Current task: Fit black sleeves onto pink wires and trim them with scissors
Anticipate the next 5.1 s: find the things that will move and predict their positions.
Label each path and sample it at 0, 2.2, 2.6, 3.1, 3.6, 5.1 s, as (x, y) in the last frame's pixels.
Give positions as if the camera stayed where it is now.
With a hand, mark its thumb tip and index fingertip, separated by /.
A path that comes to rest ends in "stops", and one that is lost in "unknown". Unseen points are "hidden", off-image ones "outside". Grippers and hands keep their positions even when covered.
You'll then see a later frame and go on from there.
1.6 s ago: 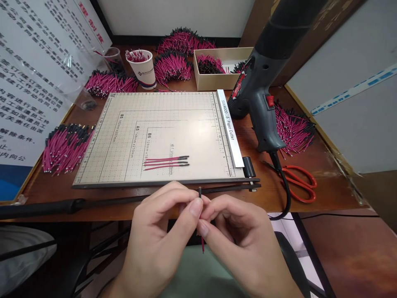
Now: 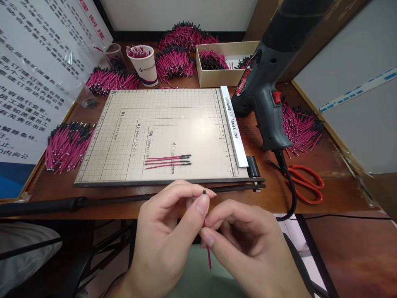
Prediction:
pink wire with black sleeve: (207, 228) (208, 161) stops
pink wire with black sleeve: hidden (199, 192) (206, 194) (203, 210) (206, 216) (220, 160)
left hand: (205, 194)/(216, 198) (197, 185)/(199, 195) (207, 184)/(211, 192) (204, 183)/(209, 187) (201, 180)/(207, 190) (176, 153)/(176, 156)
right hand: (196, 228)/(194, 232) (221, 204)/(222, 190) (210, 197)/(202, 202) (201, 207)/(190, 210) (202, 206)/(191, 212) (222, 160)/(218, 164)

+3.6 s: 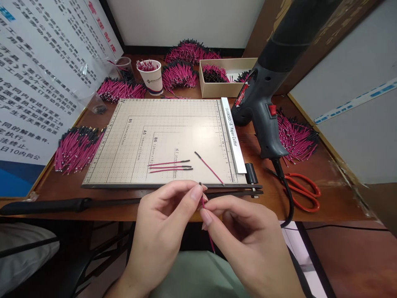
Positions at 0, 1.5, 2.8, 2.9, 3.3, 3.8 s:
pink wire with black sleeve: (207, 217) (219, 166) stops
pink wire with black sleeve: (169, 163) (169, 163) (171, 163) (170, 163) (168, 156) (204, 191)
left hand: (202, 183)/(207, 193) (179, 158)/(179, 161) (180, 160)/(180, 166) (180, 160)/(180, 167) (175, 151)/(175, 158) (207, 182)/(208, 189)
right hand: (202, 208)/(192, 214) (221, 166)/(218, 170) (221, 171)/(215, 167) (221, 171)/(215, 162) (231, 168)/(253, 197) (198, 195)/(195, 200)

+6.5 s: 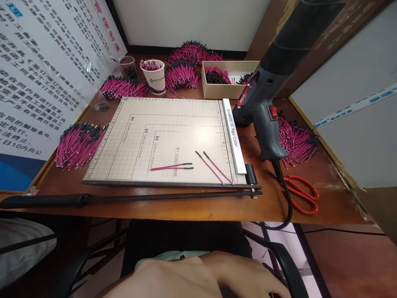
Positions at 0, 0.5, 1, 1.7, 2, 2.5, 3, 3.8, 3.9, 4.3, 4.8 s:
pink wire with black sleeve: hidden hidden (219, 207) (204, 208) (205, 209) (207, 213) (207, 211) (206, 212) (207, 212) (209, 213) (209, 216)

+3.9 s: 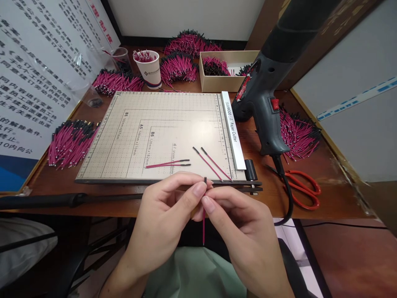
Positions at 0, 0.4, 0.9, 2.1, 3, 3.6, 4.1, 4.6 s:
pink wire with black sleeve: (204, 211) (206, 212) (207, 215) (205, 215) (209, 214) (224, 204) (218, 202) (215, 202)
left hand: (209, 181)/(213, 187) (206, 181)/(216, 187) (209, 182)/(215, 188) (206, 186)/(209, 191) (169, 158)/(178, 166) (192, 189)/(184, 156) (194, 186)/(182, 152) (194, 185)/(185, 158)
right hand: (201, 196)/(197, 213) (200, 198)/(198, 215) (201, 198)/(197, 214) (199, 200)/(196, 222) (203, 194)/(200, 215) (219, 186)/(214, 204) (212, 185)/(209, 202) (207, 186)/(206, 203)

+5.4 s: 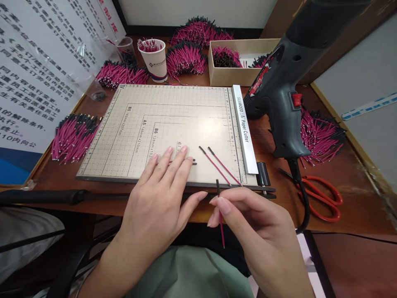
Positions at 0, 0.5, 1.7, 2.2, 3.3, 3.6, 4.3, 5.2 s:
pink wire with black sleeve: (221, 214) (221, 217) (223, 219) (221, 215) (209, 213) (239, 164) (230, 162) hidden
small bunch of pink sleeved wires: (173, 163) (173, 163) (172, 157) (172, 156) (172, 156) (172, 156) (185, 157) (194, 159)
left hand: (203, 190)/(191, 157) (205, 190)/(191, 156) (203, 179)/(190, 145) (200, 189)/(206, 175) (195, 184)/(204, 183) (175, 161)/(178, 148) (184, 155)/(178, 164) (196, 158)/(195, 159)
right hand: (213, 197)/(208, 214) (213, 198)/(206, 212) (216, 199)/(210, 218) (216, 195)/(210, 214) (208, 208)/(204, 233) (240, 165)/(238, 172) (266, 173)/(260, 170) (267, 179)/(263, 169)

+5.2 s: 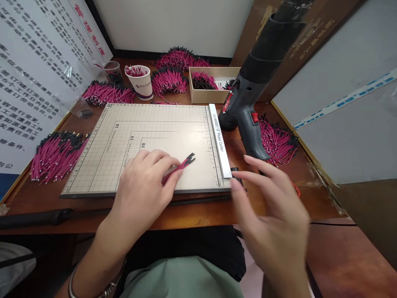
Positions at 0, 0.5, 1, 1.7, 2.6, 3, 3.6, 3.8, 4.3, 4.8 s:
left hand: (179, 168)/(179, 169) (175, 169)/(179, 171) (177, 169)/(179, 169) (177, 168)/(178, 166) (179, 165)/(180, 165) (179, 166)/(179, 166) (177, 164)/(179, 166) (179, 166)/(180, 166) (183, 168)/(183, 168) (184, 164)/(183, 161)

